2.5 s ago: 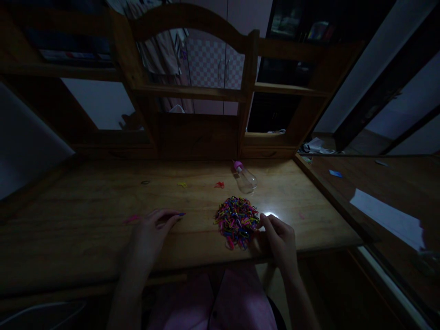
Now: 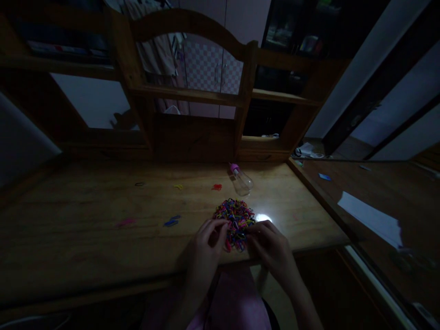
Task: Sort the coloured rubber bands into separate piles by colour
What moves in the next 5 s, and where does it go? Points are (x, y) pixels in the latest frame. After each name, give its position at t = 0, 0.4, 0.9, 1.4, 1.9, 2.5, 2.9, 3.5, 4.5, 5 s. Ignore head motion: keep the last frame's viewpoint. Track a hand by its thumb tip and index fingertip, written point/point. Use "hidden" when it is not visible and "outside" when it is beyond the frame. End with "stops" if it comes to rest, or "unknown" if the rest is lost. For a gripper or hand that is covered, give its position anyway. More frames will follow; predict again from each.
black rubber bands: hidden hidden (252, 224) (259, 219) (260, 214) (239, 212) (221, 220) (135, 185) (139, 187) (139, 187)
left hand: (227, 226)/(230, 226) (227, 228)/(230, 229) (236, 230)/(241, 224) (241, 228)/(246, 227) (232, 210)/(231, 210) (226, 212)/(232, 204) (216, 212)/(228, 205) (122, 167)/(134, 167) (209, 223)/(211, 226) (214, 225)/(218, 224)
right hand: (252, 236)/(248, 231) (251, 234)/(247, 231) (256, 227)/(255, 227) (264, 224)/(263, 224) (264, 220)/(262, 219) (246, 220)/(243, 217) (240, 220)/(236, 213) (265, 215)/(262, 217) stops

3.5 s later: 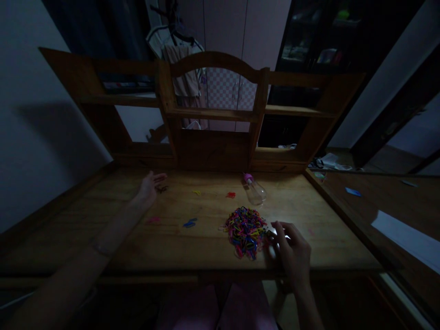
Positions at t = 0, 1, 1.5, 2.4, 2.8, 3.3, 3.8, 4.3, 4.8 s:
pink rubber band: hidden hidden hidden hidden hidden (223, 228) (226, 228) (224, 225) (169, 217)
left hand: (154, 173)/(163, 174) (222, 228)/(224, 231) (226, 230)/(231, 230) (228, 233)/(230, 236) (230, 236)/(231, 235) (220, 228)/(224, 233) (222, 228)/(223, 230) (225, 225)/(221, 219) (174, 219)/(173, 216)

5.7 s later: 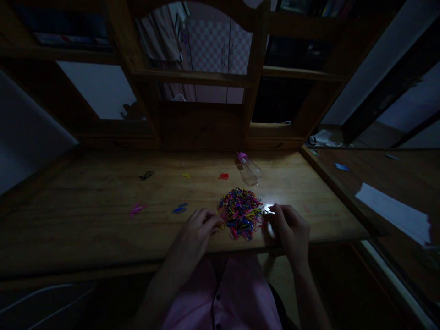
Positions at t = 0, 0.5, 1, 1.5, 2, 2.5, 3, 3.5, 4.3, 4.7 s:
yellow rubber band: (221, 225) (212, 219) (184, 178) stops
orange rubber band: hidden hidden hidden hidden hidden hidden (222, 214) (222, 213) (200, 216) (184, 228)
yellow rubber band: hidden hidden hidden hidden hidden hidden hidden (218, 210) (196, 215) (181, 228)
left hand: (216, 226)/(226, 224) (211, 216)/(213, 218) (187, 171)/(187, 171) (224, 217)/(227, 217) (221, 211)/(222, 210) (222, 216)/(227, 218) (220, 212)/(225, 216) (225, 216)/(224, 213) (205, 220)/(204, 216) (188, 231)/(188, 228)
right hand: (276, 208)/(273, 211) (277, 207)/(273, 211) (277, 208)/(272, 211) (277, 208)/(273, 211) (277, 208)/(272, 211) (277, 208)/(272, 212) (277, 208)/(272, 211) (249, 214)/(244, 206) (229, 229)/(225, 228) (227, 224)/(225, 226)

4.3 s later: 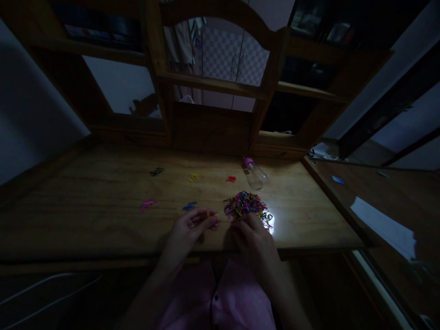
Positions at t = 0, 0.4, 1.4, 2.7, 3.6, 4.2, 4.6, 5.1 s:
small pink rubber band: hidden hidden (152, 221) (165, 200) (165, 200) (161, 200) (160, 199) (157, 199)
orange rubber band: (212, 214) (195, 225) hidden hidden (188, 215) (177, 225) (156, 224) (156, 222)
yellow rubber band: (208, 214) (193, 224) hidden (181, 214) (188, 214) (176, 223) (152, 223) (153, 221)
left hand: (218, 218)/(215, 215) (201, 228)/(199, 225) (167, 223)/(163, 208) (187, 219)/(184, 211) (196, 221)/(193, 216) (179, 228)/(177, 225) (159, 226)/(156, 222) (159, 224)/(157, 219)
right hand: (237, 229)/(233, 228) (234, 225)/(233, 226) (153, 223)/(161, 221) (190, 219)/(184, 216) (191, 215)/(193, 216) (170, 190)/(173, 194) (168, 186)/(169, 188) (162, 189)/(157, 193)

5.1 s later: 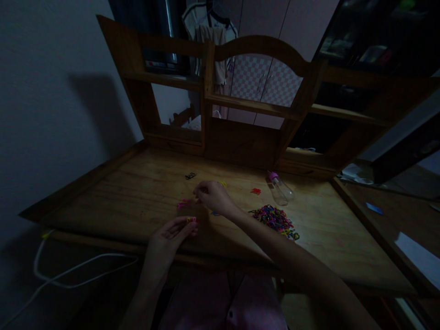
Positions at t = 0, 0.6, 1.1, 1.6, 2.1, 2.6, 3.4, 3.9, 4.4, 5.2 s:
orange rubber band: (195, 221) (201, 220) (218, 200) (258, 192) (254, 195) stops
yellow rubber band: (190, 220) (194, 219) (190, 218) (193, 219) (187, 218) (182, 218) (183, 217) (183, 218) (183, 216) (207, 195)
left hand: (196, 223)/(192, 219) (200, 224)/(198, 218) (198, 222)/(195, 218) (201, 223)/(199, 219) (196, 219)/(191, 212) (190, 219)/(183, 208) (190, 219)/(186, 211) (191, 219)/(188, 213) (191, 219)/(188, 213) (181, 202)/(185, 200)
right hand: (197, 192)/(193, 196) (202, 223)/(203, 222) (220, 205)/(219, 201) (264, 192)/(260, 190) (201, 202)/(200, 200) (179, 202)/(182, 200) (184, 196)/(182, 193) (182, 197)/(180, 196) (182, 198)/(182, 198) (227, 188)/(226, 190)

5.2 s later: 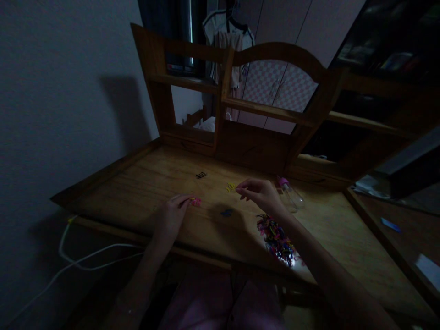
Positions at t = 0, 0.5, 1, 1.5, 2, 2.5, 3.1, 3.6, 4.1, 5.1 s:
yellow rubber band: (217, 195) (227, 186) (233, 181) (237, 184) (241, 187) stops
left hand: (193, 200)/(196, 198) (227, 188)/(229, 187) (233, 188)/(237, 183) (261, 207)/(262, 203) (288, 262)/(299, 255) (296, 251)/(294, 251) (290, 253)/(287, 250) (291, 236)/(290, 241) (282, 216)/(274, 215) (249, 222)/(251, 220)
right hand: (238, 190)/(237, 192) (234, 186)/(234, 185) (284, 201)/(279, 204) (349, 242)/(337, 240) (335, 244)/(322, 245) (333, 244)/(322, 245) (332, 243)/(321, 244) (332, 244)/(321, 243) (333, 244)/(321, 244) (330, 243)/(321, 244)

